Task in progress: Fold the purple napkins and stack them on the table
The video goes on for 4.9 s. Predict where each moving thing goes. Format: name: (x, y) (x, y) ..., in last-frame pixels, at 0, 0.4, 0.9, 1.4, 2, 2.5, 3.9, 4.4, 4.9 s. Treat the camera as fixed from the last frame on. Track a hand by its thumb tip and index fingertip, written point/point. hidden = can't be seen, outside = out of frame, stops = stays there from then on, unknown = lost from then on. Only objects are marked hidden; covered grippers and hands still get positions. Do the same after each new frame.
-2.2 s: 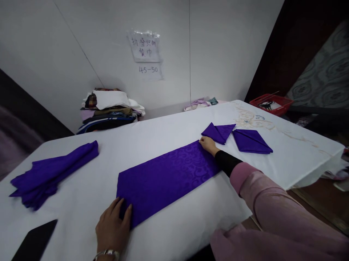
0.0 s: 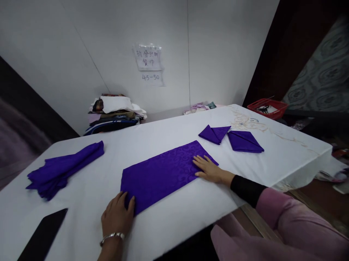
left hand: (132, 197)/(126, 193) (133, 197)/(127, 193) (185, 189)/(176, 177) (132, 216)/(119, 209) (156, 199)/(148, 188) (129, 204)/(120, 199) (133, 202)/(127, 197) (151, 169)/(144, 163) unknown
right hand: (196, 174)/(192, 160) (199, 178)/(196, 163) (188, 203)/(181, 185) (221, 181)/(215, 166) (192, 193)/(187, 175) (210, 165)/(209, 155) (199, 143)/(199, 144) (164, 169)/(162, 157) (186, 153)/(188, 144)

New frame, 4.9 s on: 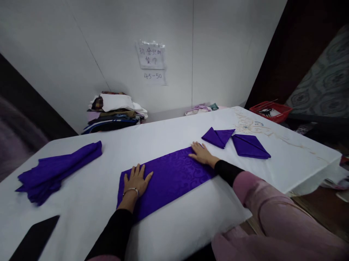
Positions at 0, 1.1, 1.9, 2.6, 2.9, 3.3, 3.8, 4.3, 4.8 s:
purple patterned napkin: (166, 178) (166, 178) (166, 178) (166, 178) (166, 178) (169, 181) (174, 195) (167, 217) (144, 224)
right hand: (189, 156)/(190, 146) (199, 188)/(194, 173) (200, 193)/(197, 175) (195, 193)/(190, 175) (221, 177)/(215, 166) (222, 170)/(214, 166) (223, 210)/(214, 209) (212, 239)/(195, 233) (196, 194)/(192, 195)

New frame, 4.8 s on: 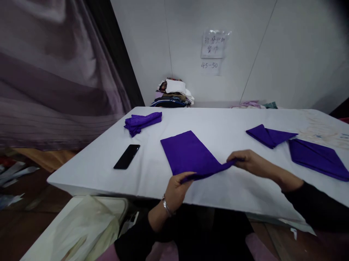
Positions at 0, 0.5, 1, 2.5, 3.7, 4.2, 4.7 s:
purple patterned napkin: (194, 157) (183, 150) stops
left hand: (195, 179)/(197, 176) (172, 145)/(169, 146) (164, 145)/(164, 145) (168, 147)/(169, 144) (178, 153)/(176, 145) (190, 168)/(183, 155) (189, 161)/(186, 150)
right hand: (231, 163)/(227, 164) (192, 137)/(191, 134) (191, 136)/(190, 131) (179, 154)/(178, 145) (188, 164)/(187, 153) (197, 159)/(197, 149) (193, 166)/(191, 151)

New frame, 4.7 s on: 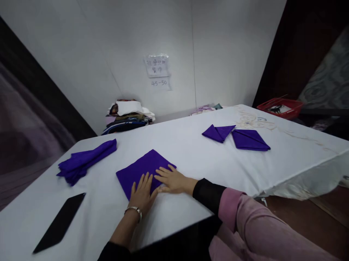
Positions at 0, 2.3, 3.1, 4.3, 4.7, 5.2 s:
purple patterned napkin: (145, 171) (145, 171) (145, 171) (146, 173) (158, 166) (159, 169)
left hand: (156, 187)/(151, 175) (121, 180)/(116, 178) (135, 177)/(128, 172) (136, 205)/(144, 192) (134, 189)/(143, 178) (143, 192)/(152, 183)
right hand: (158, 193)/(155, 176) (161, 193)/(158, 178) (162, 194)/(158, 180) (172, 173)/(166, 173) (174, 179)/(171, 182) (166, 194)/(162, 197)

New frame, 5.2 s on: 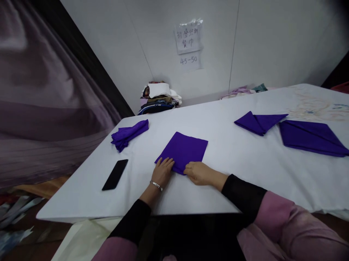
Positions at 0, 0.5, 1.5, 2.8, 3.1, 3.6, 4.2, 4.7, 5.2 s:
purple patterned napkin: (184, 152) (183, 154) (183, 156) (183, 156) (183, 156) (183, 153) (176, 149) (173, 150) (176, 153)
left hand: (169, 169)/(176, 162) (170, 162)/(171, 155) (177, 162)/(170, 154) (175, 159)/(168, 151) (175, 164)/(173, 158) (192, 179)/(190, 170) (160, 165)/(163, 160) (183, 166)/(186, 161) (184, 170)/(188, 168)
right hand: (189, 176)/(184, 177) (188, 169)/(181, 169) (183, 136)/(185, 130) (219, 136)/(217, 135) (213, 144)/(210, 141) (213, 148)/(211, 148) (211, 152)/(204, 150) (205, 157)/(197, 153) (199, 164)/(191, 161)

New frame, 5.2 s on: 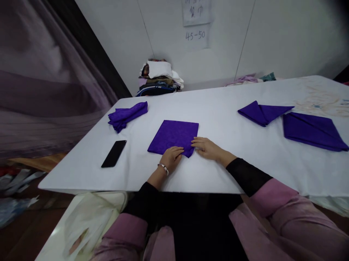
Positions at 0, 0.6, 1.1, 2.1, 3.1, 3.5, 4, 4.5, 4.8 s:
right hand: (197, 150)/(190, 146) (195, 152)/(190, 151) (192, 152)/(189, 153) (194, 153)/(193, 153) (189, 149)/(187, 150) (188, 151)/(187, 153) (188, 151)/(188, 153) (195, 149)/(189, 149) (194, 157)/(191, 157)

